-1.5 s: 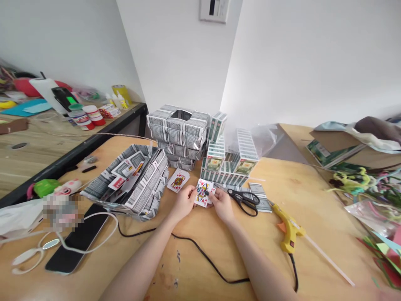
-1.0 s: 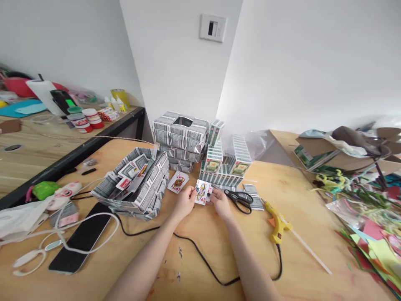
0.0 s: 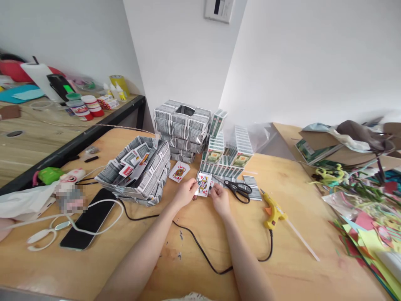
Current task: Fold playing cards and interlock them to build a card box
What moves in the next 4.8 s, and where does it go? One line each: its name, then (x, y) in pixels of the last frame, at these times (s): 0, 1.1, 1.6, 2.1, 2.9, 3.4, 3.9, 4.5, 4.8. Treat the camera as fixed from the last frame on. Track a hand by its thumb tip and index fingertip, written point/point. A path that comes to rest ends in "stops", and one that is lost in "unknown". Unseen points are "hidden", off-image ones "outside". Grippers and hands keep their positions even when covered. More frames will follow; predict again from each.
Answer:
pair of playing cards with queen face: (204, 185) (208, 185) (206, 187) (210, 190) (208, 187) (206, 184) stops
left hand: (199, 185)/(197, 190) (203, 190)/(202, 194) (201, 189)/(200, 194) (207, 194)/(207, 198) (204, 190)/(204, 195) (200, 188)/(200, 192) (201, 188)/(201, 193) (202, 188)/(201, 193) (199, 186)/(199, 190)
right hand: (209, 188)/(206, 184) (211, 189)/(210, 190) (211, 187)/(210, 184) (215, 186)/(213, 188) (212, 187)/(209, 189) (210, 188)/(206, 185) (211, 188)/(208, 185) (211, 188)/(210, 190) (211, 188)/(208, 189)

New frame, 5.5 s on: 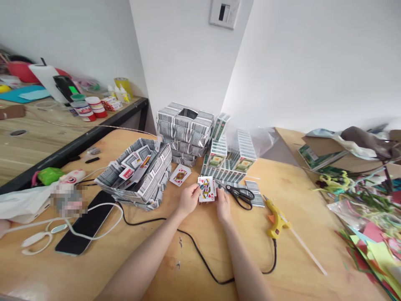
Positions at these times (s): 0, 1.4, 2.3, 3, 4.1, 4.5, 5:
pair of playing cards with queen face: (207, 189) (200, 196) (205, 195) (206, 194) stops
left hand: (200, 189)/(198, 195) (209, 193)/(210, 191) (202, 190)/(205, 190) (202, 189)/(203, 190) (202, 192)/(206, 188) (201, 192)/(205, 188) (201, 191)/(203, 190)
right hand: (218, 189)/(208, 194) (203, 196)/(202, 203) (208, 194)/(203, 196) (209, 197)/(202, 193) (210, 195)/(208, 189) stops

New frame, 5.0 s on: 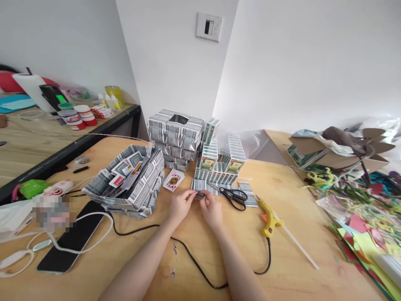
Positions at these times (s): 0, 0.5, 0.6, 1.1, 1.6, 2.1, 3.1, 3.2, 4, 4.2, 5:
right hand: (204, 199)/(201, 193) (204, 200)/(200, 193) (204, 200)/(200, 193) (206, 197)/(203, 196) (208, 196)/(205, 196) (206, 195)/(205, 197) (205, 194)/(207, 185) (205, 193)/(206, 186) (202, 197)/(198, 195) (203, 199)/(197, 196) (206, 196)/(203, 197)

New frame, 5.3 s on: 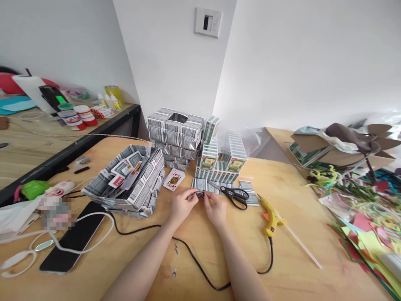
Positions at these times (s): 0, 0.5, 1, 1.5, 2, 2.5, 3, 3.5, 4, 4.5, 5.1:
left hand: (194, 197)/(197, 191) (192, 196)/(196, 190) (192, 192)/(193, 180) (192, 190)/(193, 185) (192, 190)/(194, 183) (193, 190)/(194, 181) (194, 192)/(195, 182) (195, 192)/(198, 185) (194, 193)/(197, 188) (194, 194)/(197, 190) (194, 193)/(196, 192)
right hand: (206, 196)/(203, 194) (206, 197)/(202, 192) (210, 191)/(208, 190) (206, 192)/(204, 188) (206, 193)/(204, 184) (205, 193)/(205, 184) (205, 194)/(206, 189) stops

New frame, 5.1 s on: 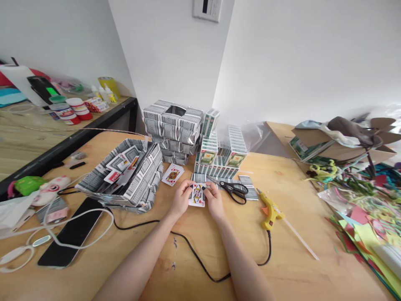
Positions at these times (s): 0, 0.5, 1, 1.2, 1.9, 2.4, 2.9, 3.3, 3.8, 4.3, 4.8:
right hand: (204, 189)/(203, 187) (205, 191)/(203, 188) (205, 192)/(202, 189) (205, 188)/(201, 191) (202, 188)/(200, 192) (200, 191)/(195, 192) (197, 191)/(191, 192) (197, 193)/(191, 189) (203, 189)/(197, 187) (204, 190)/(203, 190) (203, 192)/(203, 190)

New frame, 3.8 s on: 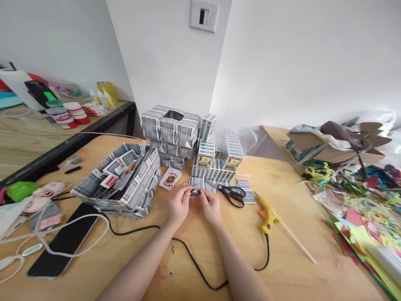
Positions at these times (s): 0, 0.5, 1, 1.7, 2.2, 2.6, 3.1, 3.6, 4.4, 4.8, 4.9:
right hand: (201, 193)/(195, 191) (202, 194)/(201, 194) (201, 196)/(201, 194) (202, 195)/(201, 194) (202, 196)/(203, 194) (204, 191)/(206, 194) (206, 190)/(204, 185) (197, 195)/(197, 191) (192, 196)/(191, 201) (198, 193)/(197, 192) (198, 193)/(197, 191)

